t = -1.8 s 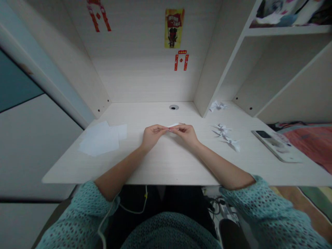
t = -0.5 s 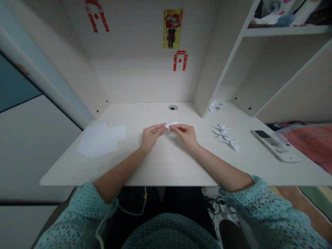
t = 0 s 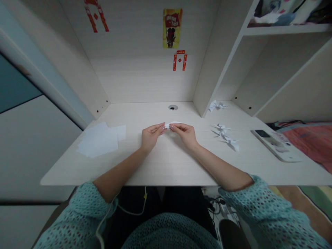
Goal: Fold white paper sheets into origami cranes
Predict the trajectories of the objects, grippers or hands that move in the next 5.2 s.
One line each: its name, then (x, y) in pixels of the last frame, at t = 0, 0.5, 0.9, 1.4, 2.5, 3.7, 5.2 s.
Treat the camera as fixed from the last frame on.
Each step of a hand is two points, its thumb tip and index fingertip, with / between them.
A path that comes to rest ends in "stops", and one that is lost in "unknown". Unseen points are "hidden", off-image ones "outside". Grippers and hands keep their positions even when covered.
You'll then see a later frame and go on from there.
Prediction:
left hand: (164, 127)/(164, 124) (164, 127)/(163, 121) (167, 129)/(168, 129) (169, 133)/(168, 135) (170, 132)/(171, 134) (168, 130)/(169, 135) (167, 128)/(168, 127)
right hand: (171, 127)/(170, 126) (172, 127)/(172, 125) (172, 128)/(177, 125) (171, 130)/(177, 123) (170, 128)/(172, 134) (173, 125)/(173, 130) (168, 129)/(167, 129)

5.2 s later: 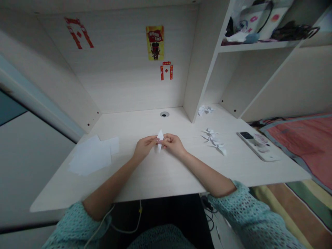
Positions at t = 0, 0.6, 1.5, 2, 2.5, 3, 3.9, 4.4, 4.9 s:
right hand: (159, 142)/(159, 141) (161, 140)/(160, 138) (163, 140)/(163, 140) (163, 141)/(161, 133) (162, 141)/(160, 138) (162, 139)/(163, 138) stops

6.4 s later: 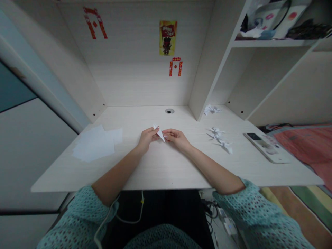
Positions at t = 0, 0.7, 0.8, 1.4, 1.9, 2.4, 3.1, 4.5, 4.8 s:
white folded origami paper: (160, 134) (162, 135) (163, 136) (166, 139) (165, 139) (164, 136) stops
left hand: (160, 128)/(159, 133) (163, 129)/(160, 136) (163, 130)/(162, 136) (164, 131)/(165, 138) (166, 132)/(166, 140) (163, 130)/(166, 137) (164, 131)/(163, 133) (163, 131)/(165, 131) (161, 129)/(164, 130)

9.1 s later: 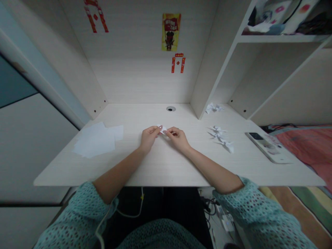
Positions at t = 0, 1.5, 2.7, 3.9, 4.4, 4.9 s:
left hand: (162, 127)/(163, 131) (161, 126)/(163, 128) (167, 133)/(165, 130) (165, 132)/(165, 132) (166, 132)/(165, 136) (169, 134)/(167, 139)
right hand: (165, 132)/(165, 134) (167, 133)/(164, 129) (168, 132)/(169, 131) (167, 131)/(166, 130) (168, 130)/(166, 130) (170, 128)/(169, 128)

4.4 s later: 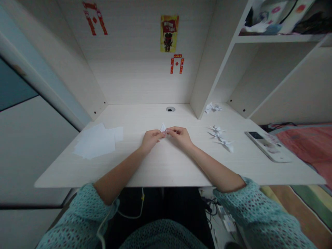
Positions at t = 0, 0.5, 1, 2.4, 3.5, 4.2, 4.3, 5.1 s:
right hand: (168, 130)/(166, 130) (170, 128)/(168, 128) (170, 128)/(169, 129) (170, 128)/(169, 129) (171, 127)/(170, 129) (172, 126)/(171, 128) (172, 126)/(171, 128) (172, 127)/(169, 123)

